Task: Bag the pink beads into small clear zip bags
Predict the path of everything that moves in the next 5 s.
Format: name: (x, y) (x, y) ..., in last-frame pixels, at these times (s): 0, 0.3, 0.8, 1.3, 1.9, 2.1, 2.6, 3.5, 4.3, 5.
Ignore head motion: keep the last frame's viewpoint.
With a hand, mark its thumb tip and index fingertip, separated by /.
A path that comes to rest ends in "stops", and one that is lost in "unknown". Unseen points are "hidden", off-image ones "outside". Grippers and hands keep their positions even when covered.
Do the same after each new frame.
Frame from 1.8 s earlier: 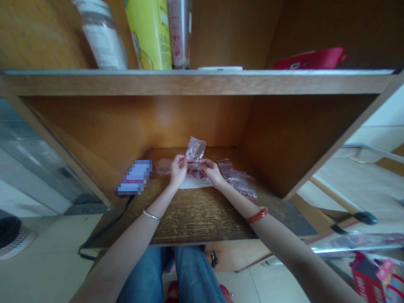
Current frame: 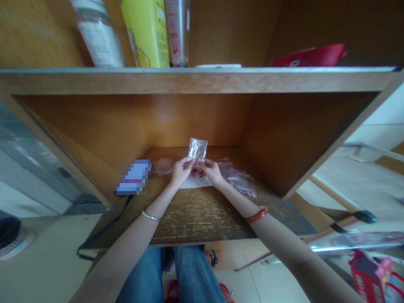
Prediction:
small clear zip bag: (198, 150) (199, 151) (197, 151) (199, 151) (180, 148) (168, 155) (167, 158) (165, 164) stops
small clear zip bag: hidden hidden hidden hidden hidden hidden hidden hidden (197, 157) (195, 166)
left hand: (195, 160)/(195, 162) (196, 161)/(197, 162) (195, 161)/(197, 162) (195, 161)/(195, 165) (175, 156)/(170, 151) (166, 159)/(162, 150) (171, 157)/(167, 146) (188, 164)/(191, 160) (195, 162)/(196, 154) (194, 162)/(195, 163)
right hand: (197, 162)/(197, 165) (198, 162)/(198, 164) (197, 162)/(197, 163) (195, 162)/(196, 166) (182, 157)/(184, 166) (172, 162)/(173, 167) (172, 165)/(172, 166) unknown

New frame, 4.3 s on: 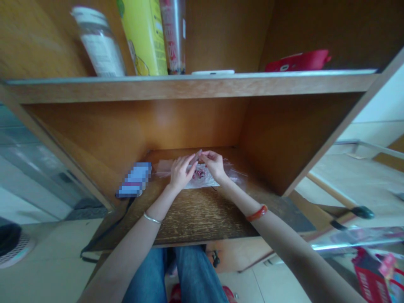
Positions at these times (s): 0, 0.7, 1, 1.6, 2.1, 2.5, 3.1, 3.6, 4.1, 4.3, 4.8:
small clear zip bag: (196, 158) (195, 167) (194, 167) (195, 165) (197, 161) (200, 164) (207, 163) (201, 161) (200, 160) (198, 159) (197, 159)
left hand: (195, 164)/(195, 156) (193, 164)/(194, 164) (192, 163)/(192, 165) (193, 165)/(197, 163) (194, 165)/(195, 156) (198, 170)/(200, 160) (201, 175)/(198, 161) (200, 174)/(199, 170) (197, 168)/(198, 169) (197, 166)/(199, 165) (196, 165)/(196, 161)
right hand: (199, 153)/(199, 156) (198, 163)/(195, 163) (197, 164)/(195, 165) (197, 166)/(196, 165) (197, 161)/(199, 164) (203, 155)/(202, 160) (200, 160)/(214, 150) (193, 167)/(207, 148) (196, 162)/(205, 151) (200, 157)/(201, 154) (202, 161)/(203, 160)

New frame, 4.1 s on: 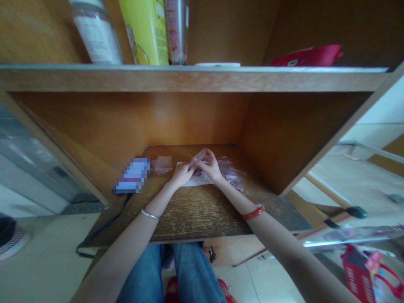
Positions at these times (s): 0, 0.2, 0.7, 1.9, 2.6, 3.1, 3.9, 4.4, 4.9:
small clear zip bag: (199, 157) (197, 156) (196, 155) (195, 150) (193, 146) (193, 147) (192, 149) (192, 149) (198, 153)
left hand: (196, 165)/(197, 166) (196, 163)/(199, 162) (195, 162)/(195, 158) (192, 159)/(192, 161) (190, 157)/(189, 159) (190, 158)/(190, 160) (194, 160)/(193, 160) stops
right hand: (196, 159)/(204, 148) (199, 154)/(201, 150) (201, 158)/(202, 157) (202, 159)/(202, 156) (203, 156)/(201, 157) (202, 157)/(201, 158) (199, 160)/(198, 160) (196, 161)/(196, 162) (195, 162)/(195, 164)

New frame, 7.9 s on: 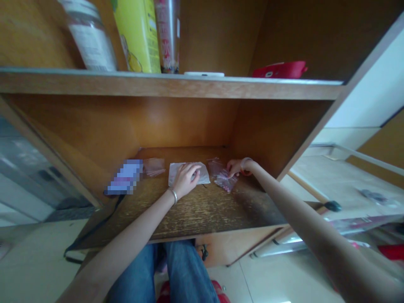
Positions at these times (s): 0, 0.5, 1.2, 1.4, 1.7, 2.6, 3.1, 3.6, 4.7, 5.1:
small clear zip bag: (225, 179) (200, 161) (190, 169) (189, 171) (188, 170) (193, 163) (194, 161) (193, 165) (196, 160) (197, 162)
left hand: (198, 171)/(202, 168) (196, 169)/(196, 157) (189, 165)/(190, 165) (188, 165)/(188, 167) (188, 165)/(188, 167) (189, 167)/(193, 161) (190, 167)/(195, 162) (194, 169)/(195, 161) (193, 165)/(190, 160) (188, 170)/(185, 157)
right hand: (223, 171)/(228, 168) (203, 156)/(203, 158) (193, 164)/(191, 166) (191, 166)/(190, 167) (190, 167)/(190, 168) (192, 167)/(191, 170) (196, 157)/(192, 162) (197, 157)/(193, 163) (203, 158)/(203, 159) (206, 157)/(205, 159)

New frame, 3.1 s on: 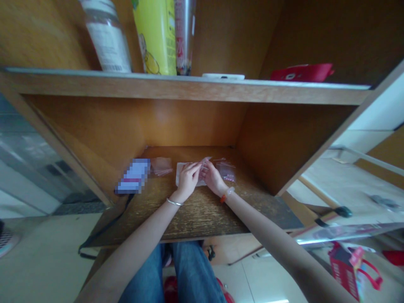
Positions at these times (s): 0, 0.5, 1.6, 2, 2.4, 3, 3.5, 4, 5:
small clear zip bag: (205, 162) (203, 167) (206, 162) (206, 163) (206, 163) (205, 162) (204, 161) (202, 160) (191, 158)
left hand: (199, 168)/(204, 163) (203, 171)/(204, 163) (202, 167)/(200, 161) (197, 171)/(194, 158) (200, 174)/(195, 164) (202, 174)/(197, 169) (199, 171)/(196, 168) (195, 163)/(195, 165) (183, 160)/(185, 163)
right hand: (206, 159)/(201, 164) (207, 158)/(202, 164) (212, 159)/(211, 160) (215, 159)/(214, 161) (211, 159)/(211, 159) (210, 164)/(210, 157) (207, 167)/(206, 164) (206, 167)/(205, 161) (201, 168)/(201, 169)

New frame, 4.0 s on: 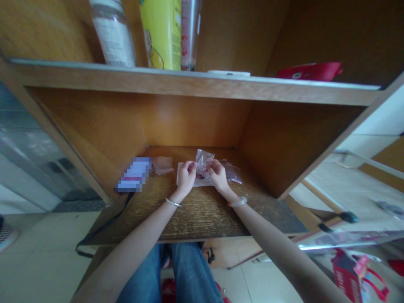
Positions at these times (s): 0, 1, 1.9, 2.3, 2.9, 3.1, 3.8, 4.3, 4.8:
small clear zip bag: (204, 160) (193, 158) (199, 154) (196, 154) (202, 152) stops
left hand: (196, 163)/(197, 165) (185, 159)/(186, 162) (191, 160)/(193, 164) (189, 159)/(190, 162) (193, 161)/(193, 162) (194, 162)/(194, 163) (195, 162)/(195, 163) (198, 163)/(197, 163) (198, 163)/(198, 164)
right hand: (208, 167)/(207, 161) (202, 168)/(202, 169) (206, 166)/(205, 167) (204, 167)/(203, 168) (208, 163)/(207, 164) stops

